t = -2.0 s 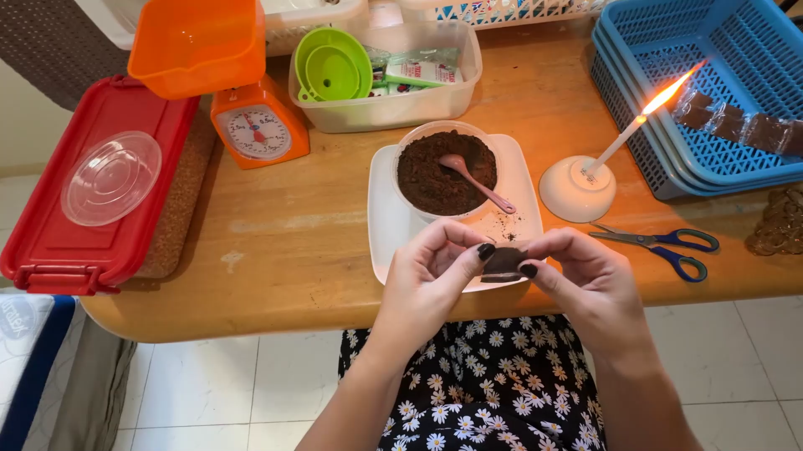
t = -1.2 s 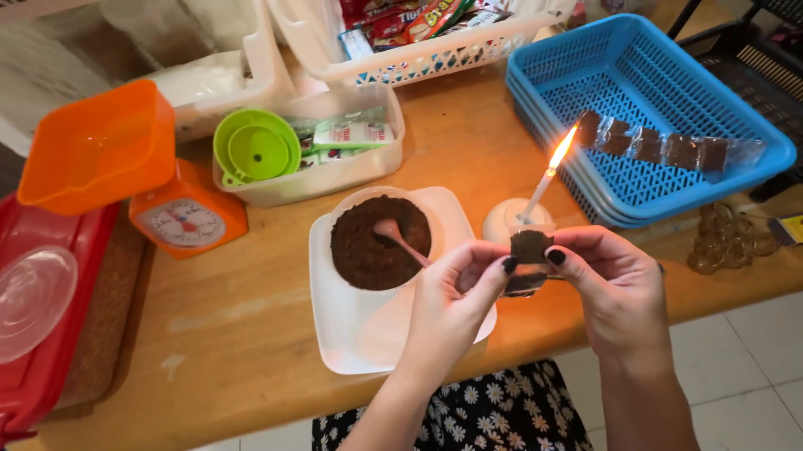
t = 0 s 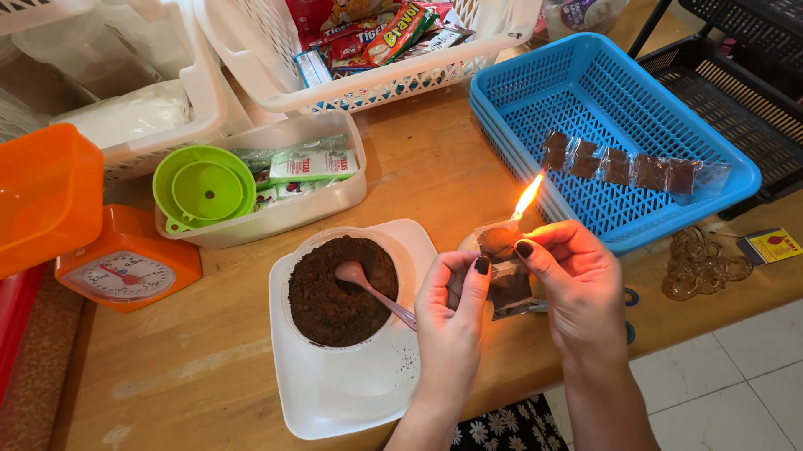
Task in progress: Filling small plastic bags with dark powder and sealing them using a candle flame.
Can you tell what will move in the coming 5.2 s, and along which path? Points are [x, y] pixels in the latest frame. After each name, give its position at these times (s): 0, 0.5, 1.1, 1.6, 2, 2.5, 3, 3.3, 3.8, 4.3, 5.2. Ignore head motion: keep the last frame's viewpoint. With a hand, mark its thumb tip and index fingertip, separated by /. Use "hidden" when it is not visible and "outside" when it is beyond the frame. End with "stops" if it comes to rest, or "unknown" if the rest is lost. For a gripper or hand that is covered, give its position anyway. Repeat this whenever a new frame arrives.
clear plastic bag strip with dark powder: [504, 267] [506, 263] [522, 258] [541, 255] [540, 266] [525, 356] [489, 433] outside outside outside outside
left hand: [481, 264]/[487, 262] [484, 261]/[491, 262] [499, 256]/[505, 258] [521, 252]/[527, 254] [519, 269]/[523, 264] [499, 359]/[505, 351] outside/[464, 427] outside/[439, 446] outside outside outside
right hand: [524, 246]/[532, 241] [527, 245]/[556, 241] [544, 243]/[573, 239] [567, 240]/[599, 241] [570, 255]/[596, 252] [556, 346]/[539, 316] [514, 414]/[511, 401] outside/[493, 435] outside outside outside

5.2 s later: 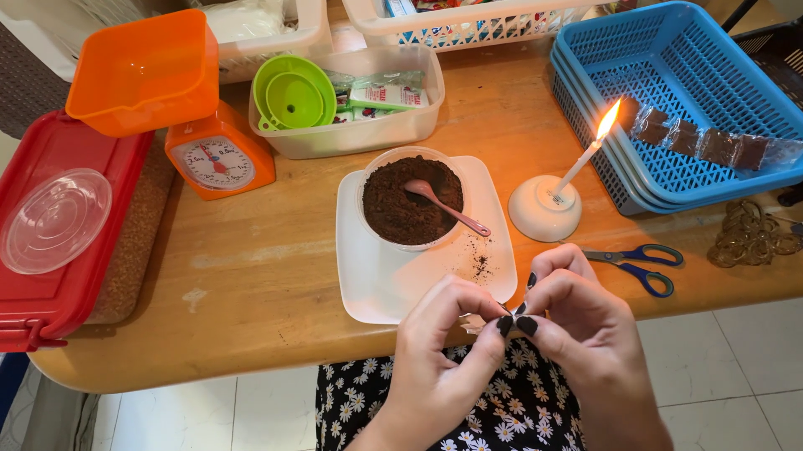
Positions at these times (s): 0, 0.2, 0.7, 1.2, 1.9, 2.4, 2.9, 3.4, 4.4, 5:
clear plastic bag strip with dark powder: [508, 324] [514, 324] [512, 327] [530, 312] [586, 233] [584, 195] [575, 187] [584, 183] [620, 184] [594, 179]
left hand: [501, 322]/[499, 323] [498, 322]/[496, 325] [499, 320]/[496, 322] [511, 304]/[511, 305] [563, 234]/[557, 189] [577, 191]/[577, 178] [567, 182]/[565, 176] [576, 179]/[573, 172] [603, 179]/[606, 177] [574, 179]/[579, 174]
right hand: [530, 322]/[530, 325] [535, 319]/[531, 319] [542, 308]/[540, 313] [585, 309]/[548, 285] [617, 231]/[613, 220] [604, 182]/[608, 174] [596, 171]/[628, 173] [605, 170]/[641, 173] [645, 175]/[683, 181] [617, 170]/[652, 173]

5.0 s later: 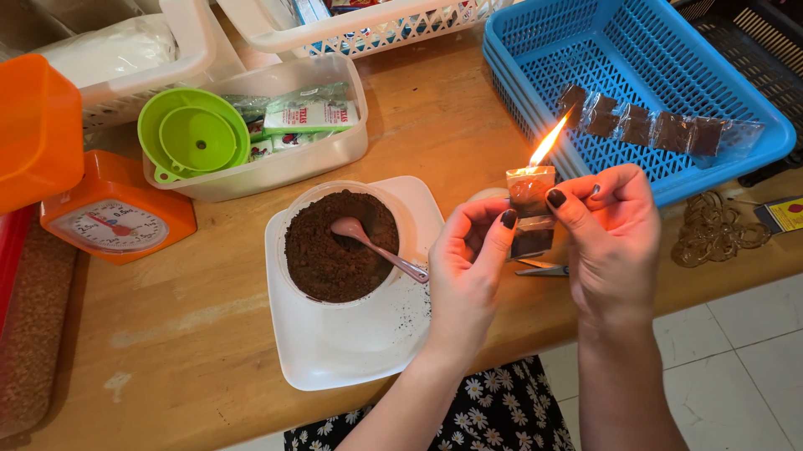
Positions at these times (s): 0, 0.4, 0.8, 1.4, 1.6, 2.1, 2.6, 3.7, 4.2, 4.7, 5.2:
clear plastic bag strip with dark powder: [532, 210] [514, 218] [547, 212] [571, 242] [563, 283] [503, 373] [400, 440] [318, 432] [256, 360] [315, 379] [311, 379]
left hand: [507, 219]/[514, 209] [490, 226]/[496, 213] [521, 218]/[526, 210] [542, 256]/[546, 242] [531, 296]/[531, 274] [492, 389]/[506, 373] [402, 442]/[406, 396] [238, 424]/[277, 369] [249, 354]/[256, 330] [331, 347]/[328, 328] [314, 345]/[325, 324]
right hand: [559, 194]/[597, 194] [539, 199]/[581, 200] [573, 196]/[615, 201] [607, 241]/[650, 242] [602, 287]/[655, 295] [546, 378]/[576, 367] [458, 421]/[424, 404] [351, 430]/[350, 437] [389, 319]/[407, 277] [384, 275]/[357, 269] [391, 285]/[372, 279]

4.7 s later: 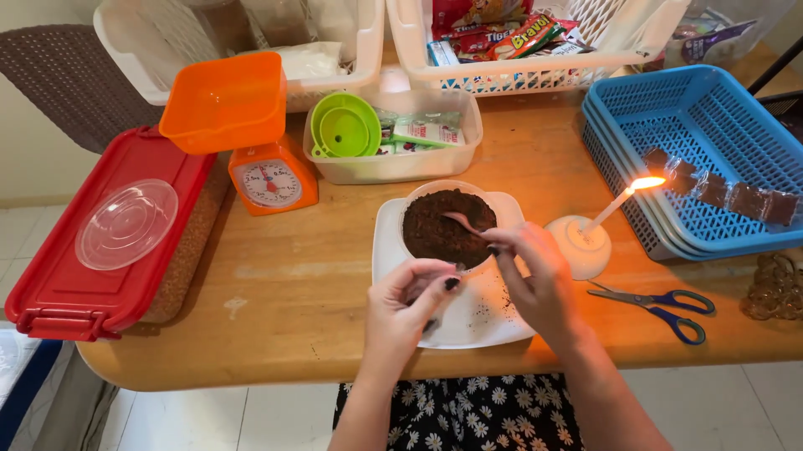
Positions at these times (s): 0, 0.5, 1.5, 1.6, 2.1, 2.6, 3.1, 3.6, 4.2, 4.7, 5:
clear plastic bag strip with dark powder: [437, 307] [432, 308] [427, 311] [428, 312] [428, 310] [410, 294] [425, 280] [403, 270] [419, 273] stops
small pink spoon: [479, 234] [486, 239] [505, 226] [505, 224] [504, 228] [515, 220] [515, 220] [487, 233] [516, 224] stops
left hand: [455, 284]/[454, 271] [441, 281]/[448, 270] [435, 282]/[447, 275] [436, 283]/[448, 275] [429, 282]/[444, 272] [403, 261]/[419, 246] [446, 242]/[453, 229] [405, 242]/[416, 246] [436, 242]/[443, 250] stops
right hand: [497, 246]/[481, 234] [503, 253]/[491, 245] [540, 235]/[523, 225] [538, 236]/[524, 225] [532, 238]/[518, 228] [563, 231]/[543, 220] [565, 229]/[545, 218] [512, 239]/[499, 230] [555, 231]/[537, 222] [551, 234]/[535, 225] [548, 232]/[533, 223]

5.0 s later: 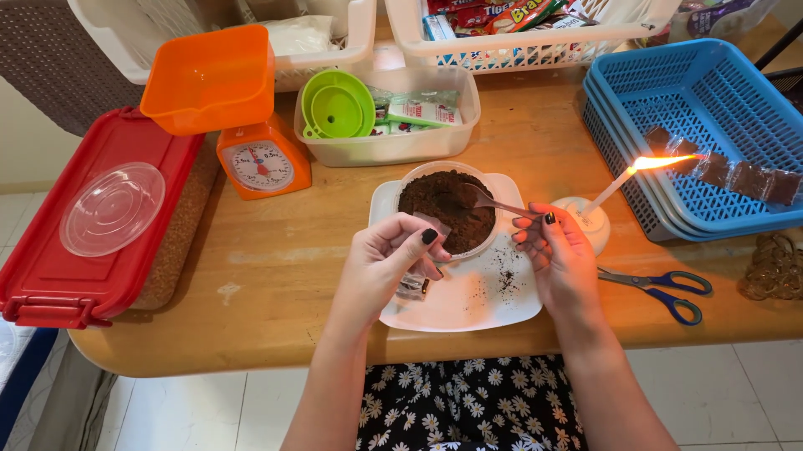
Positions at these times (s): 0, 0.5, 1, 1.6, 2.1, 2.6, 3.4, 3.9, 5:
clear plastic bag strip with dark powder: [417, 263] [417, 264] [414, 264] [392, 264] [435, 254] [429, 262] [429, 267] stops
small pink spoon: [509, 208] [512, 206] [512, 202] [510, 206] [527, 205] [533, 204] [529, 210] [525, 217] [516, 220]
left hand: [433, 232]/[439, 240] [434, 232]/[439, 240] [430, 230]/[437, 236] [419, 206]/[429, 217] [455, 228]/[456, 229] [442, 227]/[461, 233] [448, 239]/[465, 244] [447, 245]/[466, 248] [453, 251]/[458, 267]
right hand: [548, 216]/[533, 206] [553, 213]/[537, 203] [557, 208]/[539, 200] [557, 212]/[539, 203] [589, 213]/[568, 201] [606, 202]/[578, 198] [602, 197]/[575, 198] [592, 198]/[570, 201] [574, 188]/[549, 196]

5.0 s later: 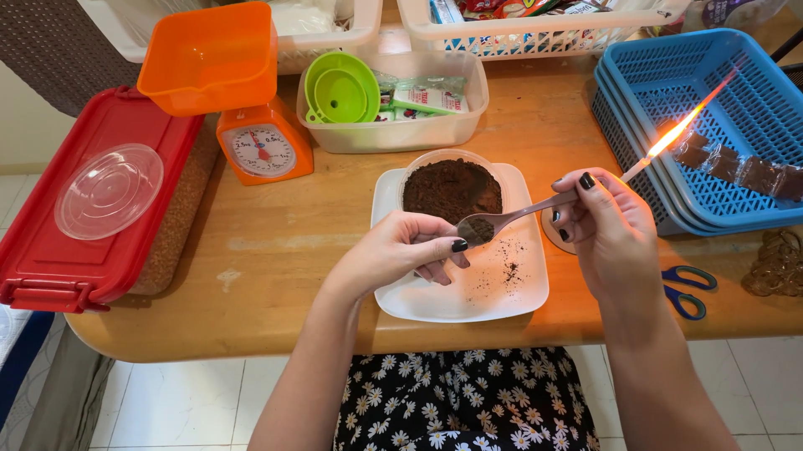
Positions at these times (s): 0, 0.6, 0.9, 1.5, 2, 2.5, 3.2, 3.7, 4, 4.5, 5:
clear plastic bag strip with dark powder: [437, 259] [435, 262] [436, 259] [432, 259] [432, 256] [420, 243] [450, 260] [478, 244] [492, 261] [497, 266] [494, 297]
small pink spoon: [523, 212] [508, 210] [504, 217] [504, 221] [513, 211] [493, 193] [491, 203] [488, 212] [487, 219] stops
left hand: [459, 242]/[464, 259] [459, 238]/[475, 230] [448, 236]/[466, 219] [441, 232]/[462, 220] [441, 232]/[454, 225] [419, 216]/[431, 204] [463, 229]/[473, 205] [486, 289]/[494, 252] [499, 294]/[511, 283] [498, 311]/[504, 243] [488, 271]/[494, 270]
right hand: [584, 180]/[558, 188] [546, 179]/[527, 177] [530, 207]/[512, 202] [533, 213]/[514, 206] [595, 198]/[567, 187] [519, 198]/[506, 189] [463, 250]/[463, 248] [491, 248]/[493, 258] [507, 240]/[506, 251] [521, 261]/[506, 258] [532, 262]/[522, 262]

